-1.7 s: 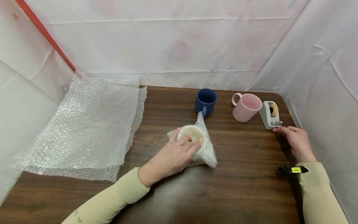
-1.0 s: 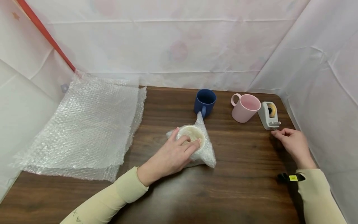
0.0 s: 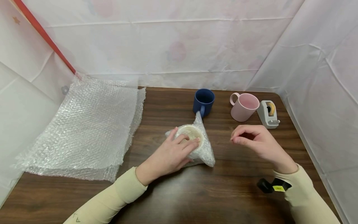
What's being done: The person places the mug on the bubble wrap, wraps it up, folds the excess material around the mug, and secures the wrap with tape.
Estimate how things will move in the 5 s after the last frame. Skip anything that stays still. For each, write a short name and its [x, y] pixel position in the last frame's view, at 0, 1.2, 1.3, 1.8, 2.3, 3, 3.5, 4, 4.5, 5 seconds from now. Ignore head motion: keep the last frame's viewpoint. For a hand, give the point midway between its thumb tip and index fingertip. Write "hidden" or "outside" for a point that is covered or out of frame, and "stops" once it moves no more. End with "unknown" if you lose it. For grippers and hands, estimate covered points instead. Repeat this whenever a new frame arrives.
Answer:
strip of clear tape: [232, 138] [196, 129] [194, 130] hidden hidden hidden hidden hidden hidden hidden
left hand: [191, 153] [185, 153] [185, 153] [186, 153] [186, 153] [186, 153] [186, 152] [185, 149] [190, 151] [190, 145]
right hand: [229, 141] [195, 137] [193, 137] [190, 139] [190, 134] [190, 126] [190, 128] [198, 124] [218, 129] [226, 131]

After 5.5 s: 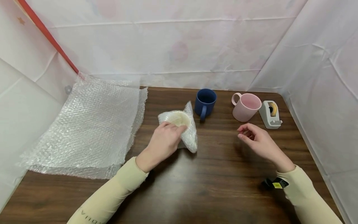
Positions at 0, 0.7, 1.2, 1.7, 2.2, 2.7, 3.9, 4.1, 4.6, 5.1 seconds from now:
cream mug in bubble wrap: [179, 126] [178, 104] [178, 100] stops
bubble wrap sheet: [88, 124] [88, 124] [88, 124] [88, 124] [88, 125] [84, 120] [202, 150] [200, 161] [207, 165] [208, 164]
left hand: [178, 132] [177, 107] [176, 101] [140, 111] [119, 126] [109, 107] [178, 198] [180, 201] [170, 160] [159, 158]
right hand: [234, 134] [233, 136] [233, 136] [235, 139] [232, 142] [233, 141] [250, 126] [244, 134] [249, 144] [252, 135]

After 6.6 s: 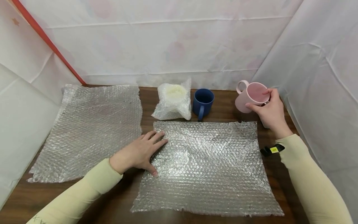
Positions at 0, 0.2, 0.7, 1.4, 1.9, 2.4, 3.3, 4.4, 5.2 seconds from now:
pink mug: [251, 98] [250, 98] [213, 141] [206, 154] [206, 154] [200, 151] [196, 148] stops
bubble wrap sheet: [206, 165] [206, 165] [206, 165] [206, 165] [207, 171] [200, 169] [198, 170] stops
left hand: [158, 158] [158, 158] [158, 158] [154, 140] [154, 139] [161, 135] [182, 156] [183, 151] [184, 149]
right hand: [251, 99] [250, 102] [216, 145] [204, 156] [204, 156] [198, 153] [215, 140] [211, 145] [214, 154]

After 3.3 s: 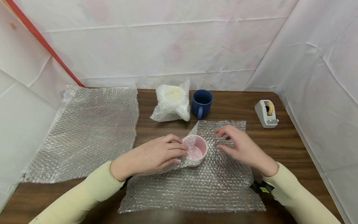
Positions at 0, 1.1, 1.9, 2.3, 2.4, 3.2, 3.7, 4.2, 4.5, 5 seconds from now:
pink mug: [195, 151] [196, 150] [196, 149] [196, 148] [197, 148] [199, 148] [200, 149] stops
bubble wrap sheet: [196, 173] [195, 174] [194, 175] [194, 174] [193, 174] [182, 174] stops
left hand: [179, 159] [181, 154] [182, 152] [182, 152] [182, 152] [187, 155] [184, 158] [188, 156] [188, 156] [186, 154]
right hand: [214, 142] [209, 148] [213, 156] [227, 163] [227, 173] [203, 149] [204, 145] [217, 163] [218, 161] [205, 147]

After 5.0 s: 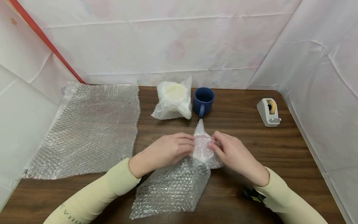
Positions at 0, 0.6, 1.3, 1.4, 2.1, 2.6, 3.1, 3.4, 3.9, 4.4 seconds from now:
pink mug: [204, 149] [203, 149] [200, 148] [200, 148] [199, 147] stops
bubble wrap sheet: [185, 172] [185, 172] [183, 171] [183, 171] [183, 167] [192, 160] [193, 158] [194, 158] [193, 157] [194, 155]
left hand: [187, 152] [191, 154] [172, 148] [163, 151] [148, 178] [170, 147] [185, 136] [185, 136] [190, 152] [191, 160]
right hand: [206, 145] [207, 144] [203, 161] [202, 160] [198, 157] [194, 158] [196, 158] [198, 155] [195, 155] [198, 154]

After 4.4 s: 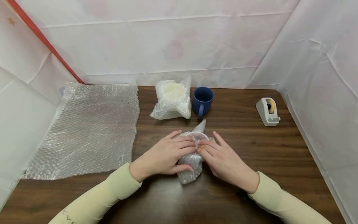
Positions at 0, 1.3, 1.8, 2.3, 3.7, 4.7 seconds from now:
strip of clear tape: hidden hidden hidden [272, 116] [285, 115] [278, 130]
right hand: [197, 154] [262, 116] [271, 117] [268, 118] [293, 122] [276, 135]

